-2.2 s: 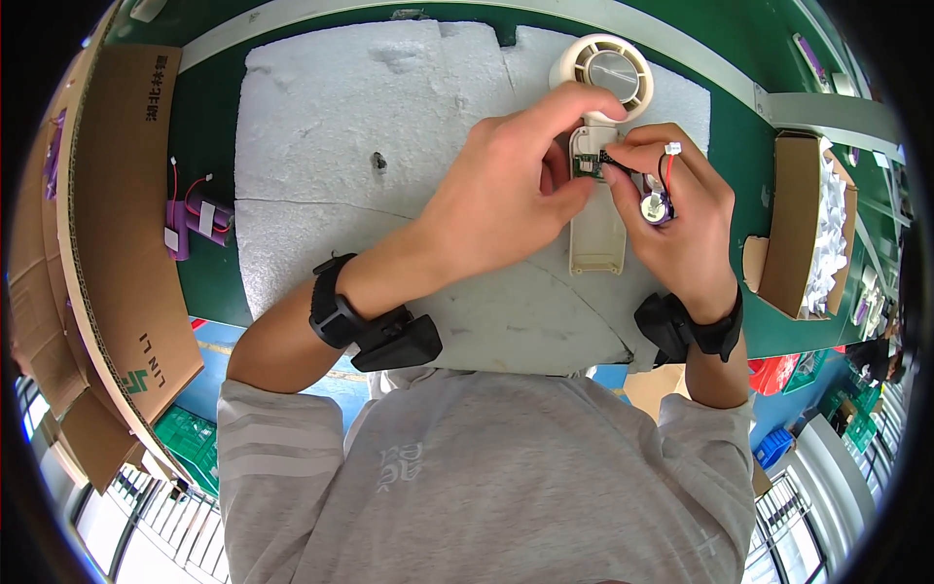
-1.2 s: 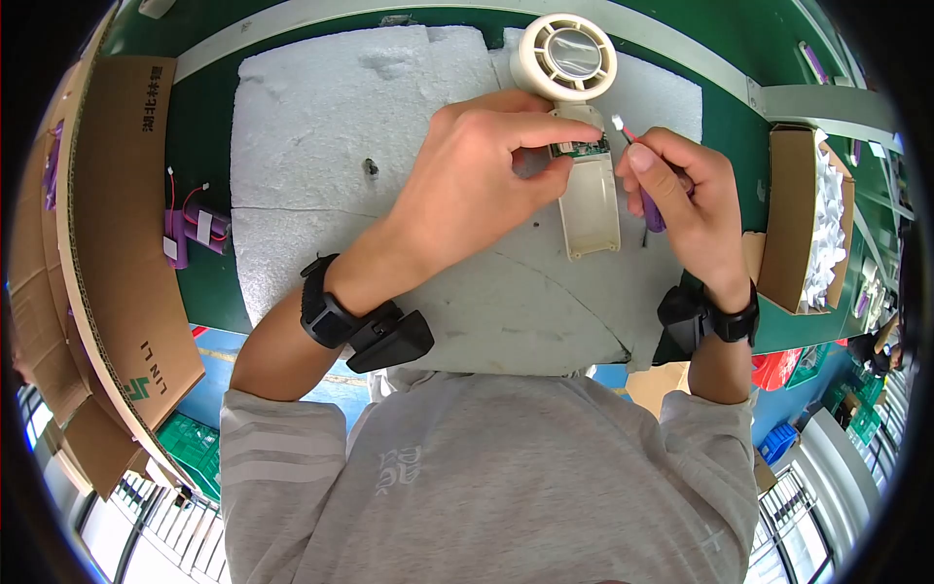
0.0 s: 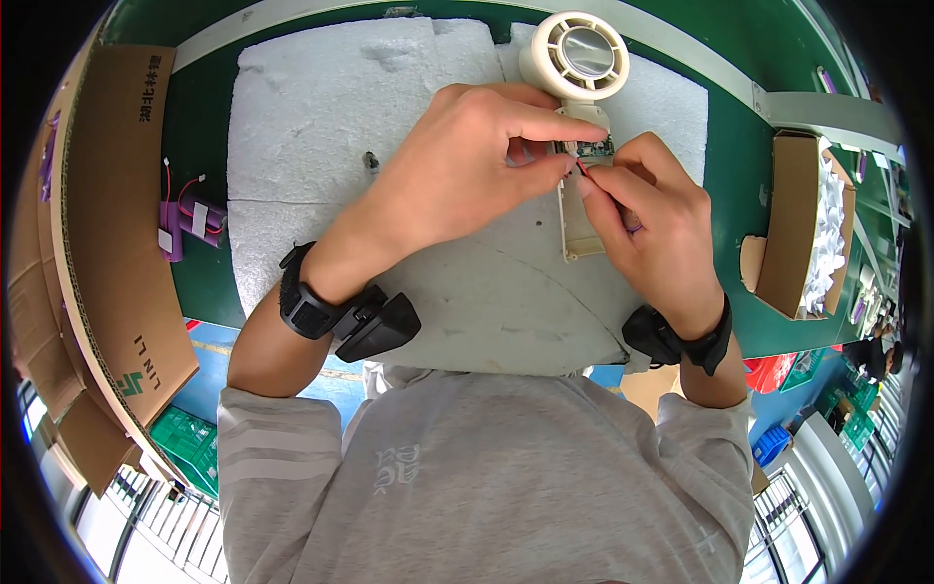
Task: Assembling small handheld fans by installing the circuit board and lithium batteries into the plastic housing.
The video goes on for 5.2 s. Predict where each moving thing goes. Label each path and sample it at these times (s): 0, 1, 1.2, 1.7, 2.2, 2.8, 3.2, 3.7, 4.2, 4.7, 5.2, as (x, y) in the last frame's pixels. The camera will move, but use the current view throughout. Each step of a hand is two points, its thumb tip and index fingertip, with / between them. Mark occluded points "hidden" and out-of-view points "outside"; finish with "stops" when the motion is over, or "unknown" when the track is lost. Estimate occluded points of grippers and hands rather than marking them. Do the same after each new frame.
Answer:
purple battery pack with wires: (632, 219) (650, 204) (648, 204) (649, 188) (632, 229) (648, 225) (585, 210) (583, 207) (582, 197) (588, 197) (582, 188)
left hand: (553, 159)/(594, 135) (562, 178)/(609, 159) (567, 182)/(605, 160) (568, 181)/(601, 160) (549, 148)/(591, 120) (556, 153)/(594, 121) (553, 145)/(589, 121) (551, 140)/(589, 123) (550, 145)/(582, 120) (568, 180)/(590, 121) (576, 178)/(598, 111)
right hand: (588, 183)/(594, 177) (600, 178)/(611, 136) (599, 179)/(608, 136) (603, 173)/(610, 131) (620, 215)/(614, 159) (657, 299)/(623, 143) (592, 268)/(585, 172) (590, 255)/(584, 195) (587, 247)/(587, 200) (586, 240)/(622, 218) (577, 235)/(593, 179)

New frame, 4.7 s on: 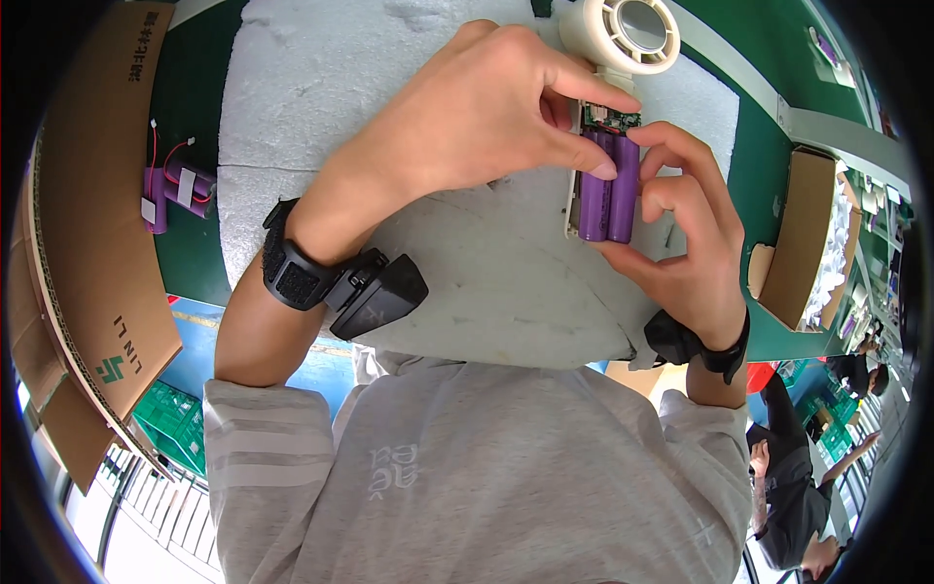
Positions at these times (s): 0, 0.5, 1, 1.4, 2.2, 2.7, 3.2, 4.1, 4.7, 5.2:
purple battery pack with wires: (190, 188) (190, 188) (190, 188) (190, 188) (206, 119) (688, 87) (652, 81) (695, 127) (672, 104) (688, 105)
small white backing paper: (185, 187) (185, 187) (185, 187) (185, 187) (439, 85) (635, 83) hidden hidden hidden hidden
left hand: (599, 169)/(627, 110) (612, 168)/(639, 102) (586, 173)/(614, 118) (574, 88)/(594, 12) (185, 141)/(193, 112) (633, 78)/(644, 18) (618, 87)/(632, 43) (687, 143)/(705, 109) (650, 109)/(668, 77) (651, 102)/(663, 71)
right hand: (607, 232)/(651, 215) (597, 226)/(625, 170) (587, 242)/(600, 154) (678, 74)/(712, 22) (622, 124)/(622, 119) (654, 110)/(617, 127) (630, 111)/(606, 120) (668, 141)/(638, 147) (641, 145)/(616, 146) (648, 133)/(623, 142)

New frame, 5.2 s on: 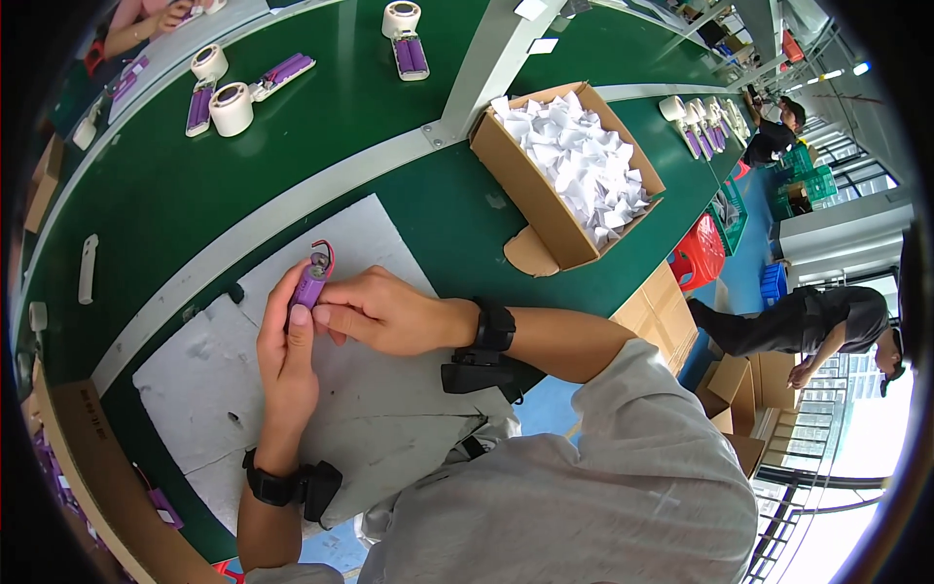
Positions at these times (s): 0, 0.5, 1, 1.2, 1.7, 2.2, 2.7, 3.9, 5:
purple battery pack with wires: (309, 285) (308, 283) (308, 293) (314, 285) (260, 289) (317, 286) (329, 282) (320, 290) (321, 283)
left hand: (299, 304)/(305, 261) (294, 304)/(298, 261) (303, 306)/(302, 262) (300, 307)/(295, 262) (240, 294)/(245, 255) (337, 300)/(301, 245) (354, 309)/(318, 250) (346, 304)/(325, 257) (343, 296)/(325, 249)
right hand: (320, 315)/(326, 326) (323, 313)/(330, 327) (335, 309)/(325, 325) (345, 306)/(341, 319) (448, 138)/(425, 141) (350, 293)/(330, 229) (356, 313)/(327, 250) (358, 304)/(335, 266) (358, 299)/(334, 263)

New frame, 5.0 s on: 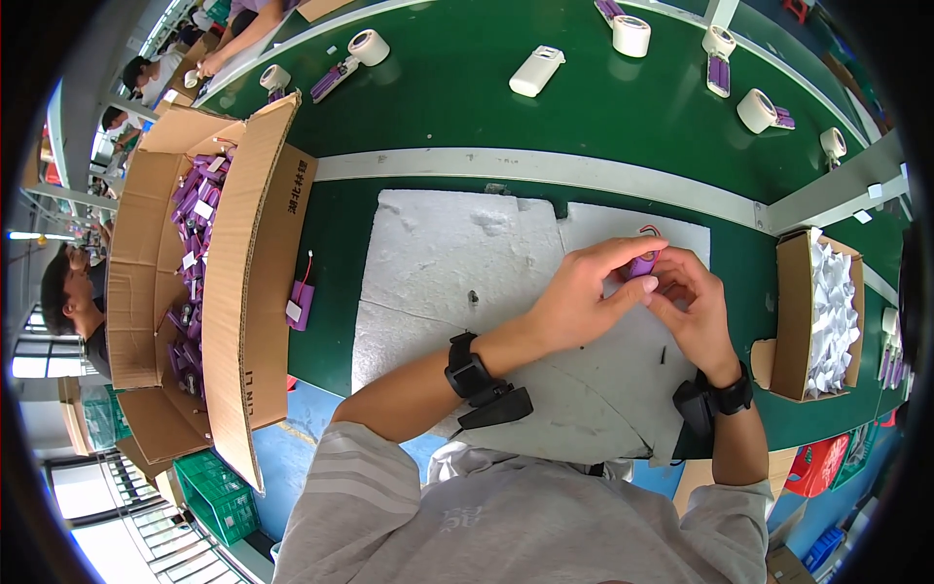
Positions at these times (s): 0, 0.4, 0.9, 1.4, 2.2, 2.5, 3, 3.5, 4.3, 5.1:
purple battery pack with wires: (642, 263) (641, 263) (640, 264) (639, 260) (644, 264) (645, 267) (646, 263) (643, 260) (622, 271) (629, 279)
left hand: (648, 285)/(660, 241) (646, 284)/(658, 242) (646, 283)/(659, 242) (642, 277)/(655, 238) (646, 276)/(660, 246) (648, 278)/(662, 249) (647, 278)/(661, 247) (646, 277)/(659, 241) (633, 271)/(653, 247) (641, 282)/(664, 264)

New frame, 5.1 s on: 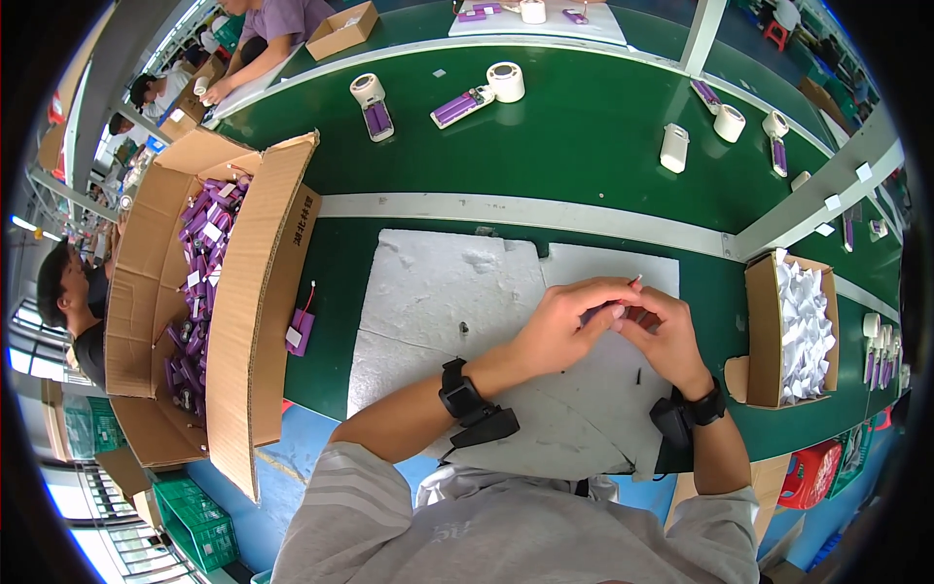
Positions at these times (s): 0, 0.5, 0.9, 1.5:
purple battery pack with wires: (606, 310) (607, 309) (611, 341) (623, 313)
left hand: (617, 312)/(636, 294) (616, 320)/(636, 293) (631, 344)/(644, 335) (641, 322)/(645, 289)

